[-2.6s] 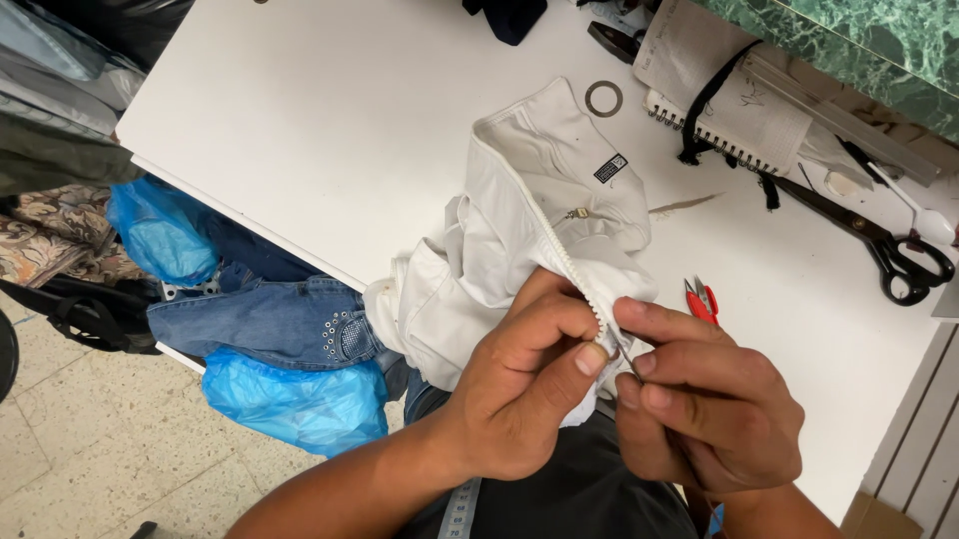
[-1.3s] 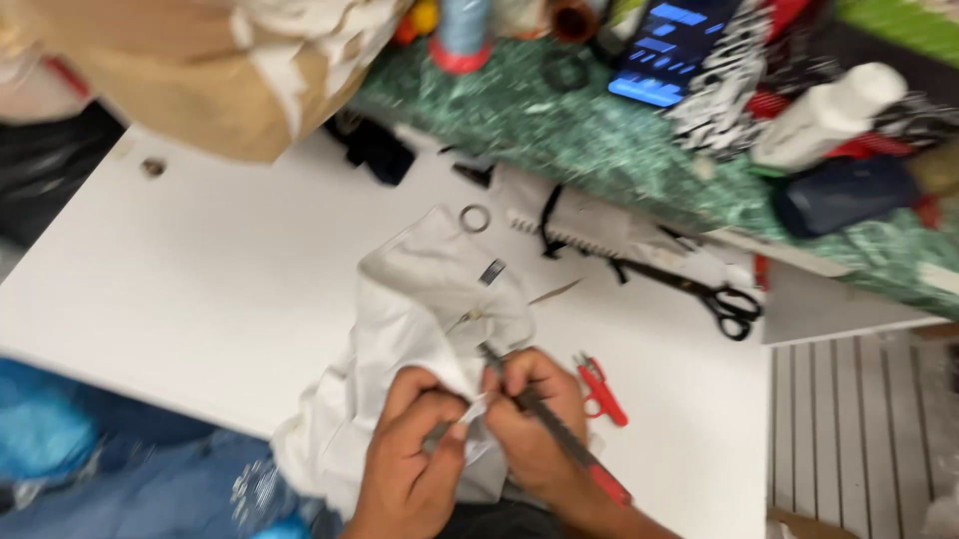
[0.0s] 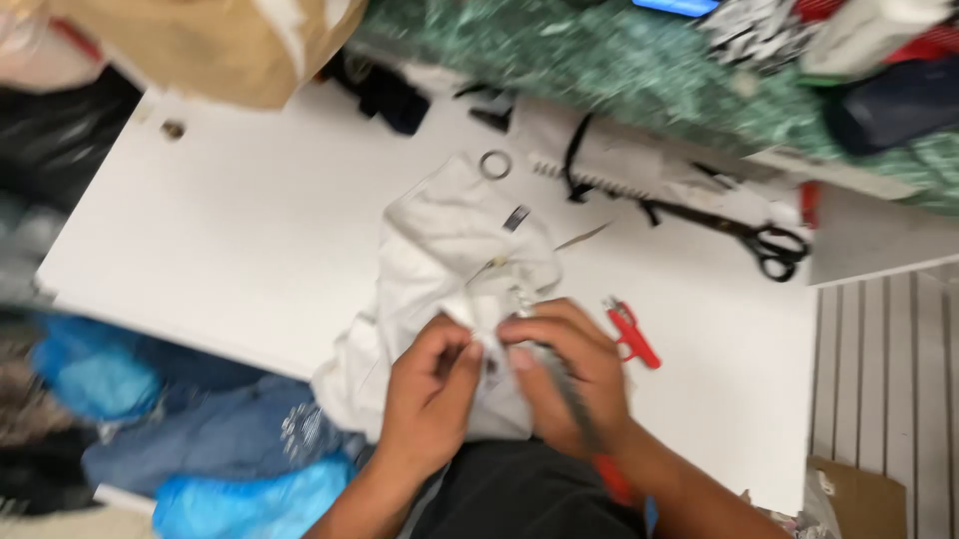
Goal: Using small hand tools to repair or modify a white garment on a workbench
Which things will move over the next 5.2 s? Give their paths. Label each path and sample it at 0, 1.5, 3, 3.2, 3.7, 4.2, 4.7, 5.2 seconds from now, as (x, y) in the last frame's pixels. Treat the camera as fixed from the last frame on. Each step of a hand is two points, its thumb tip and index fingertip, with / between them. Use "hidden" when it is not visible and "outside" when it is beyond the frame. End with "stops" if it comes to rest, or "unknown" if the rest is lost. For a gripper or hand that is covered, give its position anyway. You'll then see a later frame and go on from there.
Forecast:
white zippered garment: (442, 284) (431, 295) (426, 303) (422, 301) (478, 300) (454, 302) (427, 306) (427, 301)
long metal blade with red end: (569, 401) (568, 433) (569, 443) (569, 444) (560, 417) (552, 394) (545, 374) (535, 401)
left hand: (476, 344)/(480, 354) (494, 358)/(503, 367) (493, 374)/(507, 377) (485, 373)/(501, 375) (451, 357)/(459, 366) (418, 358)/(419, 349) (452, 364)/(451, 362) (479, 370)/(448, 351)
right hand: (515, 348)/(503, 333) (538, 394)/(545, 392) (531, 400)/(539, 398) (532, 402)/(536, 405) (550, 473)/(561, 497) unknown

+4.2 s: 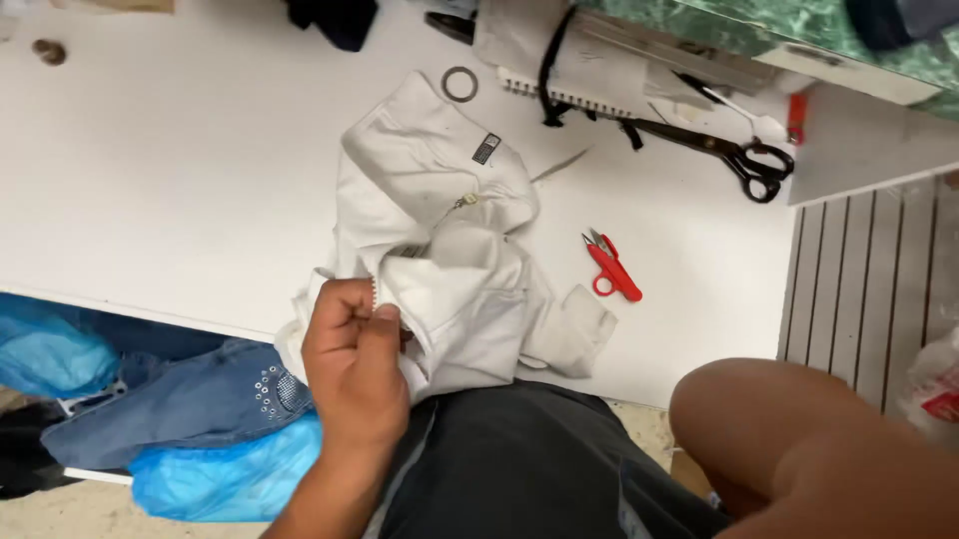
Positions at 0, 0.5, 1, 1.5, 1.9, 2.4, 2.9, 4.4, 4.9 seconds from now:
white zippered garment: (437, 247) (407, 253) (407, 248) (432, 255) (432, 255) (408, 264) (406, 260) (401, 253) (404, 251)
long metal blade with red end: (555, 348) (546, 325) (534, 353) (518, 390) (549, 377) (580, 333) (587, 337) (594, 311) (580, 331)
left hand: (401, 311)/(401, 301) (440, 318)/(438, 315) (471, 323)/(434, 303) (443, 309)/(412, 281) (387, 254)/(395, 237) (487, 334)/(486, 331) (491, 326)/(483, 335) (474, 313)/(478, 316) (470, 310)/(458, 319)

